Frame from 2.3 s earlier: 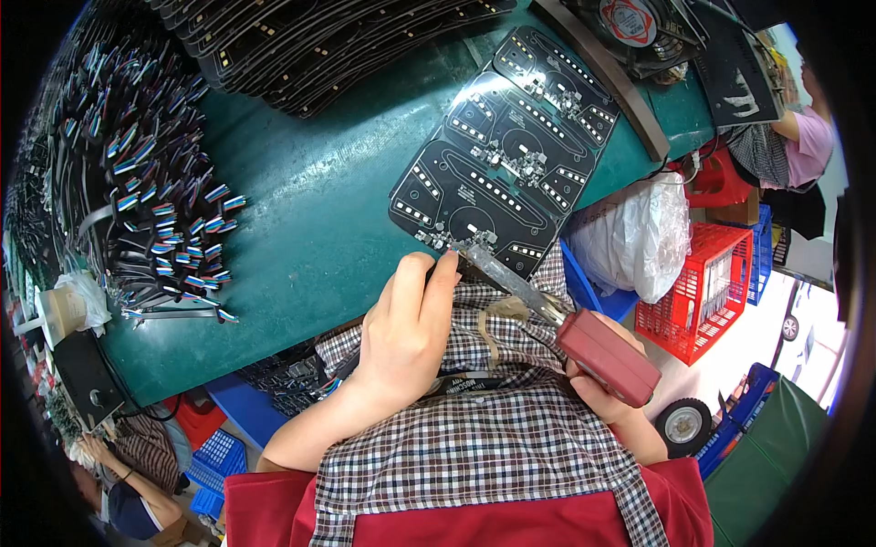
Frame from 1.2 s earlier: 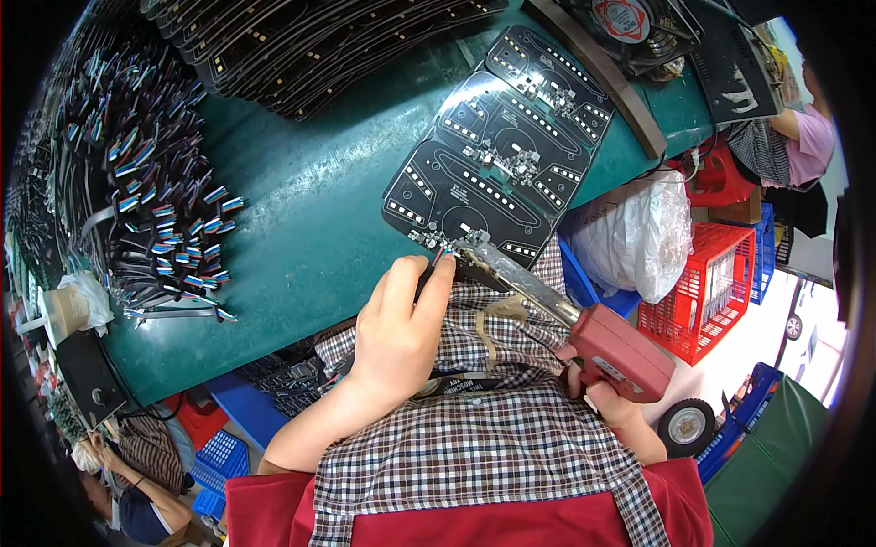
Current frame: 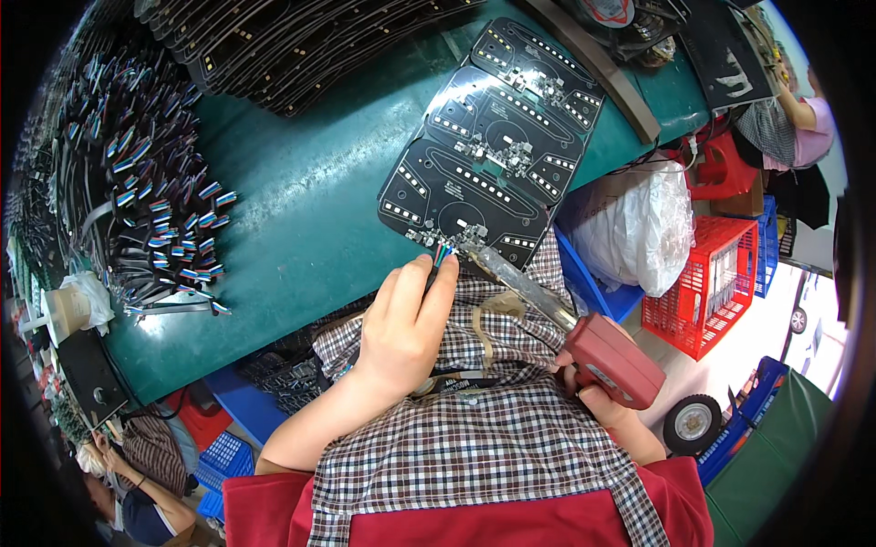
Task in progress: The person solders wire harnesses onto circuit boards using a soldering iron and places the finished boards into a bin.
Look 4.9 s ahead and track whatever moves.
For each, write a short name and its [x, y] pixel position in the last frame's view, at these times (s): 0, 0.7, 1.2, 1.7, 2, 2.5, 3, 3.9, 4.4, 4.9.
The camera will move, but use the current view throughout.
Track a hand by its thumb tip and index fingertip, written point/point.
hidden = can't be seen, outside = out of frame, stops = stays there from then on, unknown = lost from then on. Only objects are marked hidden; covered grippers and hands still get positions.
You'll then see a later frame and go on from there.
red soldering gun: [589, 342] [572, 348] [576, 339] [585, 344] [581, 340] [577, 338] [590, 350] [579, 326] [592, 324] [579, 323]
black wire harness with colored ends: [433, 271] [441, 256] stops
right hand: [568, 392]/[582, 324] [546, 390]/[573, 330] [550, 394]/[561, 342] [558, 393]/[570, 343] [556, 395]/[565, 346] [557, 391]/[564, 337] [557, 402]/[572, 351] [556, 383]/[556, 339] [577, 382]/[575, 323] [558, 373]/[573, 308]

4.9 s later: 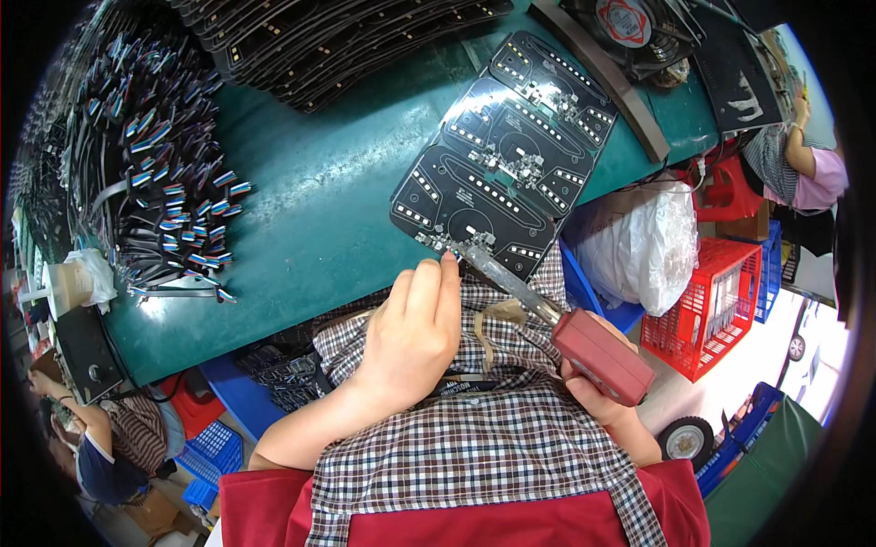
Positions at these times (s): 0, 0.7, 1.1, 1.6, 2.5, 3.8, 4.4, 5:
red soldering gun: [578, 335] [650, 297] [652, 292] [657, 289] [635, 290] [611, 302] [615, 301] [617, 292]
black wire harness with colored ends: [443, 256] [398, 336] [398, 336] [398, 336] [398, 336] hidden hidden hidden
black wire harness with colored ends: [182, 293] [182, 293] [207, 307] [319, 221] [343, 275] [340, 300] [492, 193] [493, 192]
left hand: [437, 295]/[444, 254] [329, 298]/[330, 274] [242, 317]/[228, 293] [440, 236]/[463, 197] [453, 240]/[485, 197] [464, 240]/[480, 206] [463, 249]/[490, 198] [470, 240]/[484, 201]
right hand: [554, 383]/[572, 320] [638, 347]/[628, 294] [637, 339]/[627, 291] [641, 342]/[638, 281] [633, 349]/[613, 284] [592, 356]/[605, 289] [602, 356]/[602, 294] [604, 355]/[614, 285]

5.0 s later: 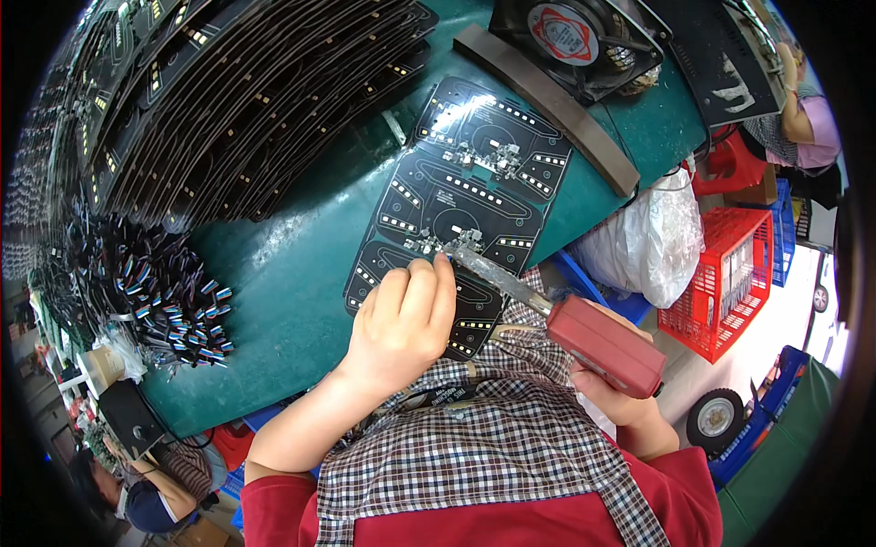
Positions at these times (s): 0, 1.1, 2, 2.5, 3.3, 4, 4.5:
red soldering gun: [575, 325] [585, 333] [585, 331] [591, 333] [601, 330] [643, 297] [637, 302]
black wire harness with colored ends: [441, 253] [434, 257] [443, 254] [442, 254] [447, 249] [412, 323] [412, 323]
black wire harness with colored ends: hidden hidden hidden hidden hidden [121, 284] [215, 274]
left hand: [430, 293]/[437, 258] [422, 291]/[444, 259] [436, 299]/[448, 259] [441, 294]/[450, 261] [446, 293]/[451, 258] [150, 316]/[135, 300] [239, 248]/[237, 232]
right hand: [563, 384]/[571, 319] [564, 386]/[565, 341] [559, 385]/[569, 327] [575, 383]/[577, 320] [575, 381]/[581, 321] [628, 342]/[632, 293] [618, 354]/[624, 291]

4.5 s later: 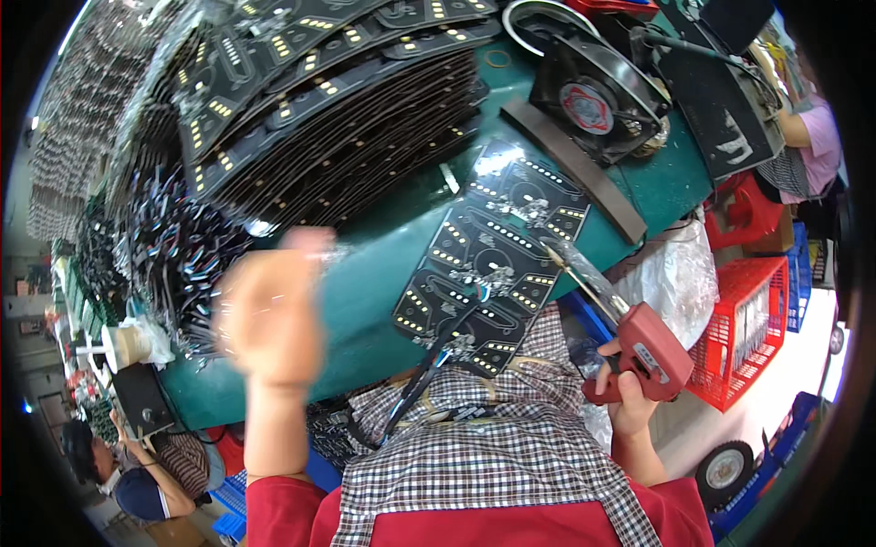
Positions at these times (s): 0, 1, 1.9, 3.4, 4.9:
red soldering gun: [641, 332] [626, 292] [627, 292] [620, 302] [616, 292]
black wire harness with colored ends: [281, 280] [490, 249] [490, 249] [485, 237] [496, 235]
left hand: [306, 262]/[305, 248] [503, 254]/[509, 228] [497, 257]/[505, 228] [502, 251]/[509, 225] [494, 257]/[506, 221]
right hand: [624, 378]/[630, 325] [621, 337]/[610, 300] [617, 346]/[613, 292] [604, 354]/[606, 305] [606, 339]/[613, 282]

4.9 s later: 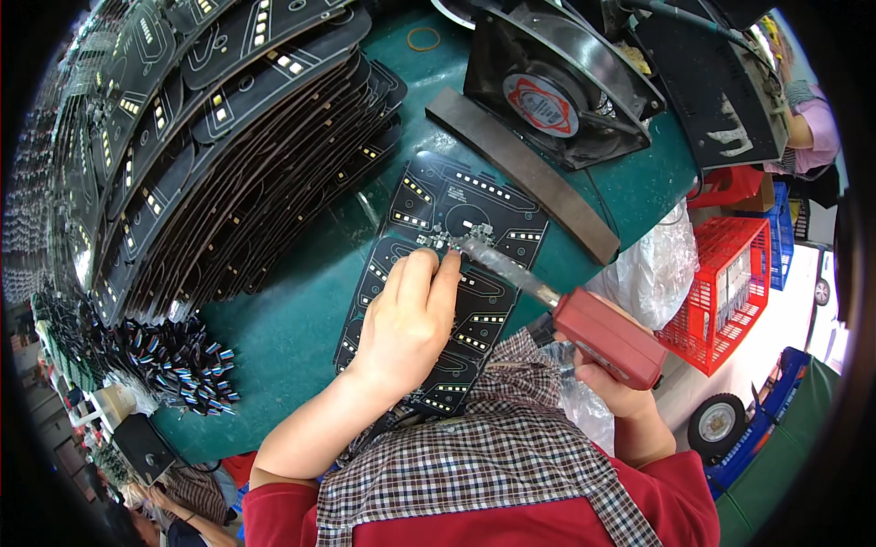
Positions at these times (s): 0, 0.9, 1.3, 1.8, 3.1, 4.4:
red soldering gun: [582, 319] [592, 325] [582, 329] [588, 331] [573, 336] [583, 327]
right hand: [569, 374]/[579, 305] [576, 384]/[577, 316] [565, 381]/[579, 317] [568, 384]/[580, 314] [553, 382]/[574, 322] [560, 378]/[579, 322]

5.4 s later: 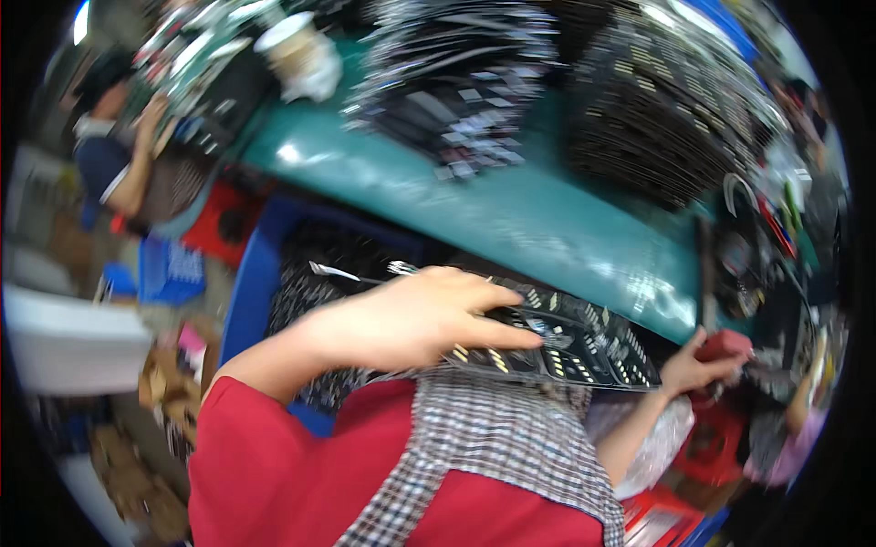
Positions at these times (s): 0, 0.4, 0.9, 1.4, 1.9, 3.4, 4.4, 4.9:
red soldering gun: [723, 347] [730, 340] [738, 337] [742, 335] [726, 356] [705, 344] [716, 359] [717, 360]
black circuit board panel: [547, 339] [253, 331] [260, 366] [277, 378] hidden hidden hidden hidden
black circuit board panel: hidden hidden hidden hidden hidden [742, 21] [628, 270] [650, 277]
left hand: [461, 348]/[530, 335] [248, 346]/[246, 340] [248, 384]/[249, 381] [355, 363]/[348, 360] [346, 303]/[337, 309] [695, 24]/[725, 28] [550, 337]/[596, 310] [599, 367]/[643, 327]
right hand: [706, 324]/[745, 351] [710, 318]/[751, 343] [718, 316]/[759, 338] [722, 316]/[760, 337] [708, 337]/[743, 361] [678, 336]/[722, 353] [685, 338]/[733, 368] [694, 341]/[733, 367]

